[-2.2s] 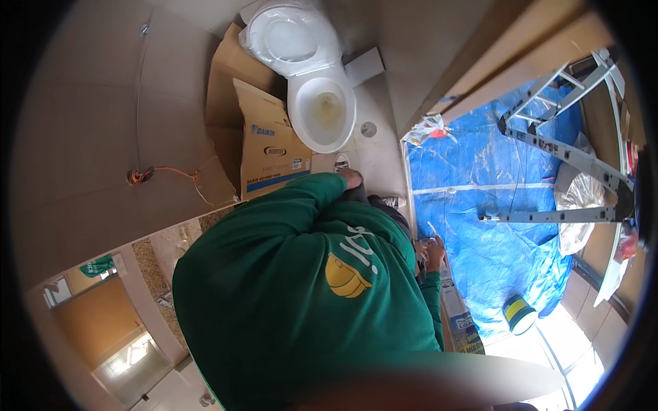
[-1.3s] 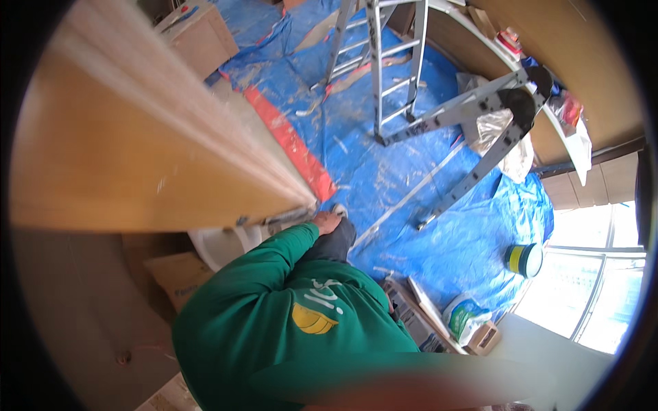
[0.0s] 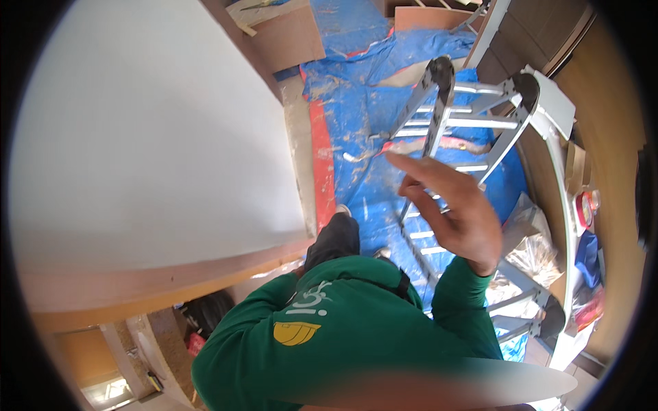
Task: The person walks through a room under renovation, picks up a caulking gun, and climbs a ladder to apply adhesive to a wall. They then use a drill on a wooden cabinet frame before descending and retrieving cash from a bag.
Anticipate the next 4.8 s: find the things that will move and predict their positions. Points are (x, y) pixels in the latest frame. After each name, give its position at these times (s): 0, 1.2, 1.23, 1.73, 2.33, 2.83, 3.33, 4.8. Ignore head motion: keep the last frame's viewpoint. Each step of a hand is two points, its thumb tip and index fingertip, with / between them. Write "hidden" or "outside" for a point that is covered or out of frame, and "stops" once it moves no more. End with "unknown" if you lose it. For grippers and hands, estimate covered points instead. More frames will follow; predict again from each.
left hand: (324, 258)/(325, 259) (303, 178)/(303, 181) (300, 180)/(300, 183) (291, 127)/(295, 129) (310, 84)/(314, 90) (327, 58)/(330, 62) (334, 42)/(336, 44) (360, 2)/(349, 11)
right hand: (412, 197)/(396, 159) (387, 118)/(388, 123) (386, 122)/(387, 128) (388, 132)/(388, 137) (383, 123)/(383, 127) (372, 98)/(373, 103) (373, 90)/(374, 93) (416, 29)/(415, 30)

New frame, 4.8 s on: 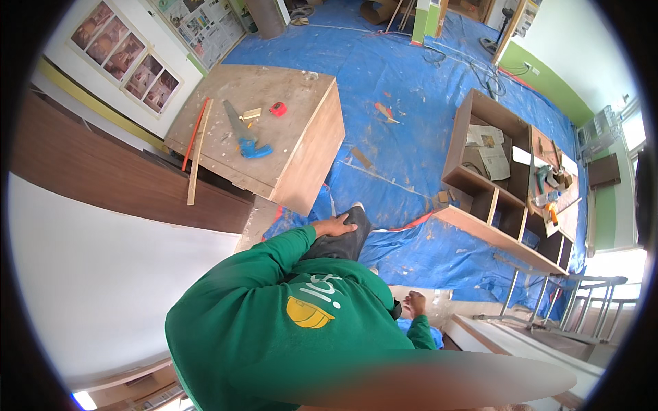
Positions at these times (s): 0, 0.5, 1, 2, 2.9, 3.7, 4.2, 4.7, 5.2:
left hand: (357, 227)/(345, 214) (376, 184)/(370, 188) (361, 154)/(357, 160) (426, 62)/(423, 64) (439, 36)/(436, 38) (456, 21)/(457, 23) (457, 2)/(458, 7) outside/(457, 2) (482, 5)/(481, 6)
right hand: (410, 293)/(408, 292) (422, 246)/(419, 249) (440, 177)/(437, 179) (472, 79)/(470, 83) (484, 64)/(480, 64) (493, 33)/(491, 35) outside outside outside/(515, 5)

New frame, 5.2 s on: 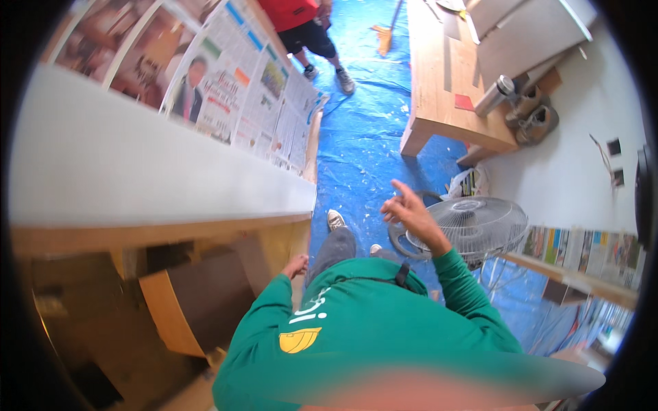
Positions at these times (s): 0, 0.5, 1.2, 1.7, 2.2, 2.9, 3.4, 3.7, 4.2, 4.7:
left hand: (307, 254)/(309, 258) (322, 166)/(324, 169) (340, 64)/(340, 68) (368, 31)/(367, 34) outside outside outside/(319, 6) (307, 1)/(311, 9) outside/(311, 8) outside
right hand: (387, 203)/(392, 183) (398, 153)/(409, 150) (421, 59)/(427, 62) (423, 77)/(420, 82) (400, 35)/(398, 40) outside outside outside outside outside

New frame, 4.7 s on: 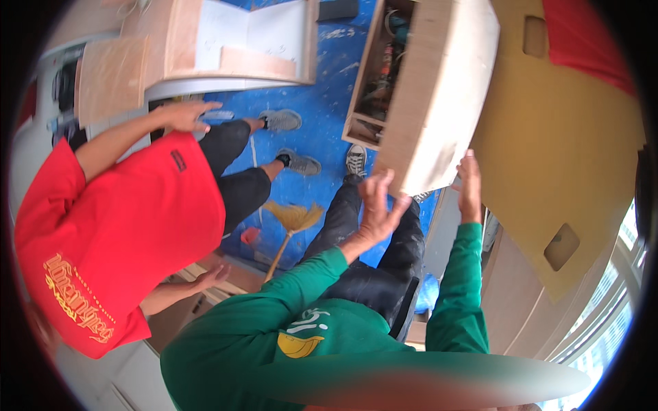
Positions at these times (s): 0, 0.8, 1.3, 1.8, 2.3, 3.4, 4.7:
caulking gun with adhesive cartridge: hidden (383, 67) (376, 72) (346, 118) (337, 243) (252, 331) (254, 319)
plywood toolbox with hinged lid: (440, 98) (501, 125) (501, 135) (508, 115) (504, 134) (501, 139) (287, 292)
left hand: (407, 198)/(391, 173) (379, 67)/(372, 64) (388, 68)/(385, 73) (345, 147)/(351, 139) (334, 288)/(325, 261) (272, 330)/(260, 322) (257, 318)/(260, 311)
right hand: (470, 154)/(467, 155) (506, 164)/(545, 168) (512, 167)/(545, 170) (516, 172)/(544, 170) (478, 208)/(509, 182) (506, 209)/(507, 199) (303, 302)/(273, 295)

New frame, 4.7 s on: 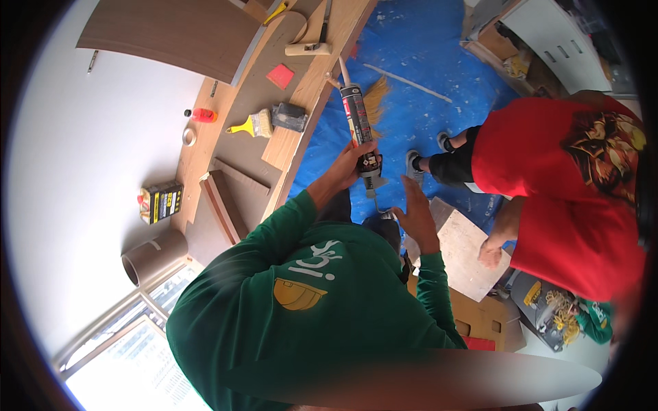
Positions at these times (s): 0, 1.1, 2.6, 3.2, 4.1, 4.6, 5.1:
caulking gun with adhesive cartridge: (359, 125) (382, 4) outside outside outside (344, 2) (315, 32)
left hand: (374, 143)/(374, 142) outside outside outside outside outside (407, 6)/(400, 13)
right hand: (394, 208)/(406, 178) (426, 75)/(426, 49) outside outside outside outside (415, 13)/(426, 13)

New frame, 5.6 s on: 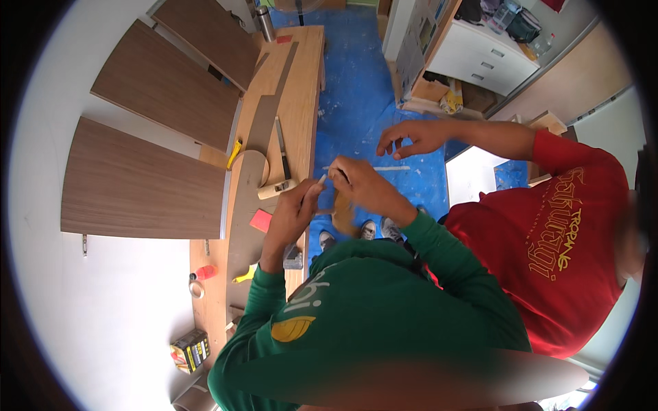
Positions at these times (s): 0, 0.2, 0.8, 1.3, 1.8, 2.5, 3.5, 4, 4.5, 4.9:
caulking gun with adhesive cartridge: (294, 253) (289, 252) (265, 223) (254, 212) (265, 220) (343, 102) (339, 1) outside outside outside
small nail-like nozzle plug: (328, 173) (318, 171) (313, 149) (286, 154) hidden hidden hidden hidden hidden hidden
left hand: (320, 187)/(323, 187) (306, 191)/(312, 194) (267, 174)/(289, 180) (246, 175)/(271, 181) (265, 178)/(278, 193) (318, 83)/(333, 96) outside outside outside outside
right hand: (335, 176)/(337, 174) (326, 173)/(327, 172) (322, 145)/(316, 149) (290, 154)/(291, 149) (395, 176)/(399, 159) (396, 184)/(393, 183) (377, 20)/(361, 10) outside outside outside

